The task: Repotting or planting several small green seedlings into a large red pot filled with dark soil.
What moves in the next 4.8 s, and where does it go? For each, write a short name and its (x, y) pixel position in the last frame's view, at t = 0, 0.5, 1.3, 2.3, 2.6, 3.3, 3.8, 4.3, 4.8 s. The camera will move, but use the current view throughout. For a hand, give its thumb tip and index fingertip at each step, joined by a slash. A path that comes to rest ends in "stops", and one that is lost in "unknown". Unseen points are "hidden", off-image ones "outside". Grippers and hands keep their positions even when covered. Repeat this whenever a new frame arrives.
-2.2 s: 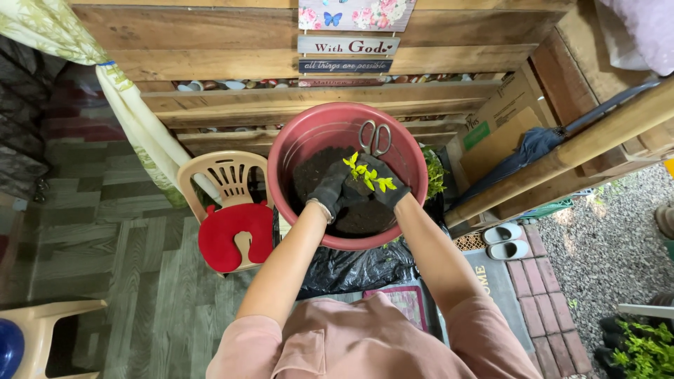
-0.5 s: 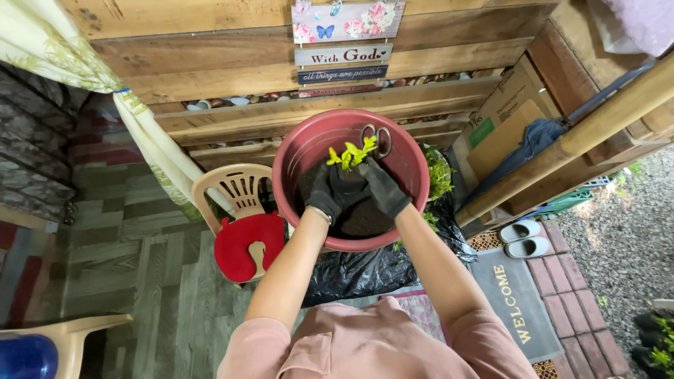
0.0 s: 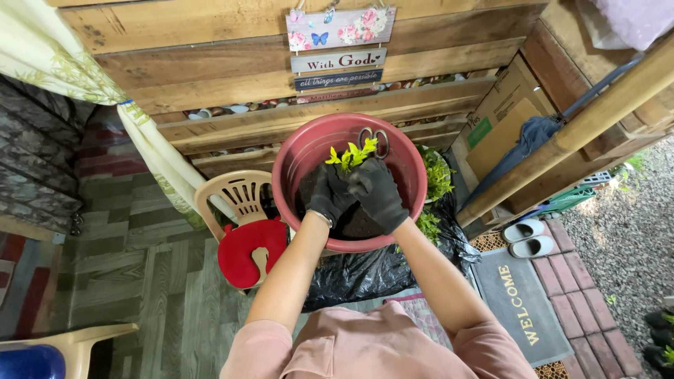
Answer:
green seedling in small black bag: (348, 171) (349, 164) (361, 160) (362, 160) (353, 167) (360, 161) (349, 170) (350, 171) (351, 177)
right hand: (350, 188)/(352, 180) (348, 191)/(372, 151) (346, 192)/(373, 144) (340, 184)/(380, 140) (337, 190)/(377, 142) (339, 184)/(384, 141) (344, 186)/(362, 146) (357, 179)/(354, 150) (358, 183)/(353, 168)

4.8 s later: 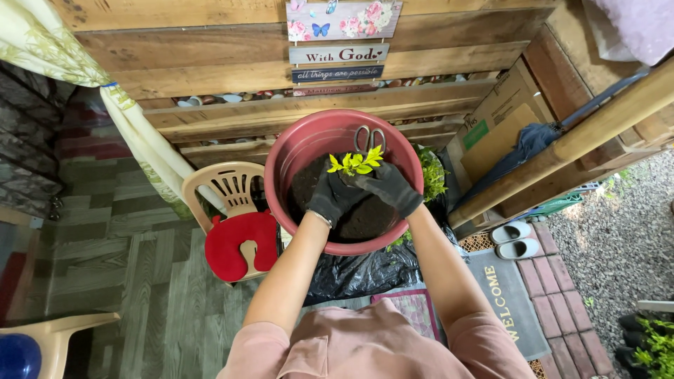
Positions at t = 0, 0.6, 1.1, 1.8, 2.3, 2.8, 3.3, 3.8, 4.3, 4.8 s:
green seedling in small black bag: (352, 176) (362, 176) (361, 174) (357, 167) (406, 167) (455, 222) (418, 227) (426, 204) (426, 213) (426, 213)
left hand: (328, 159)/(357, 155) (340, 159)/(368, 157) (337, 156)/(365, 153) (330, 157)/(355, 151) (344, 162)/(372, 161) (322, 176)/(340, 174) (311, 179)/(326, 179) (305, 175)/(320, 173) (299, 182)/(312, 178) (297, 178)/(310, 173)
right hand: (359, 182)/(354, 167) (371, 162)/(364, 152) (364, 162)/(354, 152) (378, 164)/(382, 160) (421, 180)/(421, 181) (458, 224)/(458, 222) (421, 224)/(415, 224) (404, 217)/(404, 211) (402, 218)/(394, 219) (411, 219)/(406, 221)

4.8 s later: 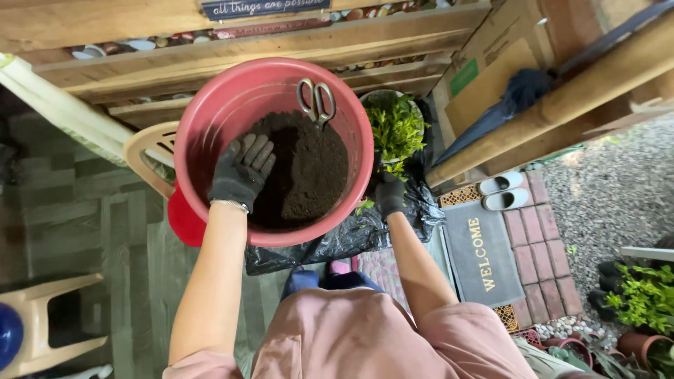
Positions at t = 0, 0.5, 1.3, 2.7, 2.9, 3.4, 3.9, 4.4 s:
empty black plastic seedling bag: hidden (338, 149) (298, 169) (295, 153) (298, 156) (303, 162) (304, 155) (300, 144)
left hand: (235, 144)/(251, 137) (263, 138)/(282, 136) (278, 166)/(284, 161) (263, 158)/(261, 150) (272, 164)/(283, 149) (283, 133)/(295, 129) (289, 159)/(295, 148) (275, 133)/(283, 136)
right hand: (378, 179)/(373, 180) (352, 166)/(352, 161) (316, 170)/(317, 159) (320, 150)/(325, 142) (314, 149)/(318, 137) (312, 172)/(309, 170) (318, 137)/(307, 141) (310, 136)/(296, 131)

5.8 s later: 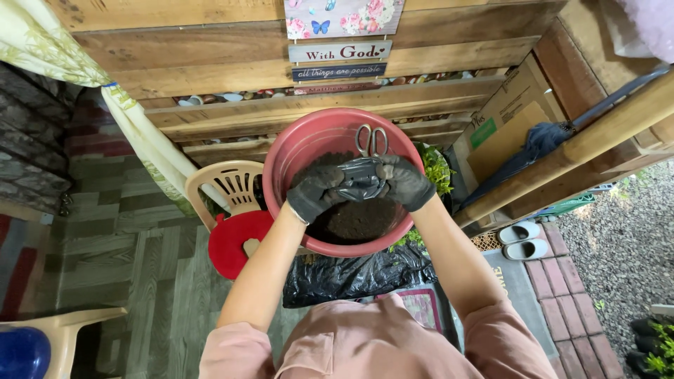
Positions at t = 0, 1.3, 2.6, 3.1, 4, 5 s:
empty black plastic seedling bag: (360, 179) (351, 166) (355, 172) (357, 168) (347, 183) (338, 174)
left hand: (340, 171)/(351, 169) (332, 165)/(342, 158) (352, 176)/(351, 180) (332, 166)/(335, 161) (331, 180)/(339, 169) (321, 169)/(325, 160)
right hand: (381, 169)/(362, 164) (360, 174)/(367, 157) (365, 168)/(367, 160) (376, 166)/(375, 161) (362, 185)/(359, 178) (349, 235)/(338, 231)

